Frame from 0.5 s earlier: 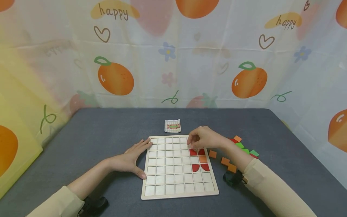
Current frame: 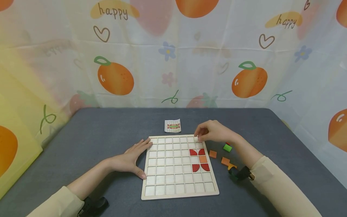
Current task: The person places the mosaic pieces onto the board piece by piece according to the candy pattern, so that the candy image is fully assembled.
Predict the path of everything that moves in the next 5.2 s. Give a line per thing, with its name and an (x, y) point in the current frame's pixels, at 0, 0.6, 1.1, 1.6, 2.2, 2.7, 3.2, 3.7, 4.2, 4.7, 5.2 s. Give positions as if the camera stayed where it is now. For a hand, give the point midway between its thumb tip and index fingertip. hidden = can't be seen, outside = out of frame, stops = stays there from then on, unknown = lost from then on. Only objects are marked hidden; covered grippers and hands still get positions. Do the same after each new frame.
light green square tile: (228, 148) (228, 148) (228, 148) (227, 148) (225, 147) (215, 144) (200, 150) (195, 157) (194, 160) stops
right hand: (193, 138) (210, 135) (222, 147) (224, 149) (223, 146) (210, 144) (194, 149) (189, 154) stops

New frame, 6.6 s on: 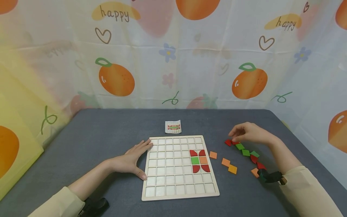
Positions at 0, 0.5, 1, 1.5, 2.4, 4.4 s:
teal green square tile: (255, 154) (255, 154) (255, 154) (254, 153) (249, 138) (187, 158)
right hand: (227, 139) (245, 144) (250, 152) (251, 153) (244, 137) (183, 156)

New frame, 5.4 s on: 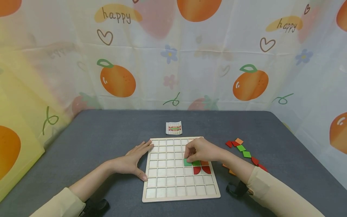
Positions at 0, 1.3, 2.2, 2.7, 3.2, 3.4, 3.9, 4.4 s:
right hand: (183, 161) (187, 149) (213, 136) (231, 140) (239, 146) (239, 148) (237, 148) (234, 146)

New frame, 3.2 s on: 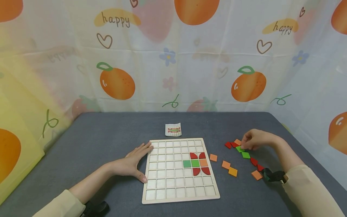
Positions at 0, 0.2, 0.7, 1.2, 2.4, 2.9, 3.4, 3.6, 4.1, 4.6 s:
light green square tile: (240, 149) (239, 149) (238, 148) (237, 147) (211, 146) (189, 150) (178, 155) (177, 155) (179, 163) (179, 164)
right hand: (238, 147) (238, 148) (236, 149) (233, 147) (207, 145) (185, 149) (174, 152) (173, 153) (175, 160) (175, 162)

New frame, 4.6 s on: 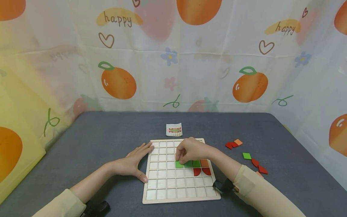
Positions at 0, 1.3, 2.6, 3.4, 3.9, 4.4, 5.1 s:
light green square tile: (247, 156) (247, 156) (247, 156) (247, 155) (248, 150) (236, 150) (207, 150)
right hand: (175, 162) (191, 146) (234, 151) (242, 155) (242, 150) (229, 150) (202, 152)

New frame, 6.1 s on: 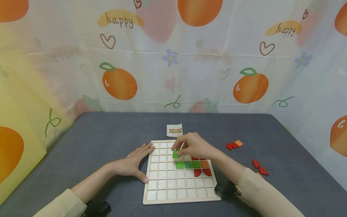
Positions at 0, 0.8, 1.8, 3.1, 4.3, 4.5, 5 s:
light green square tile: (176, 154) (171, 163) (171, 166) stops
right hand: (172, 153) (167, 160) (168, 164) (185, 144) (223, 136) (224, 136) (227, 138)

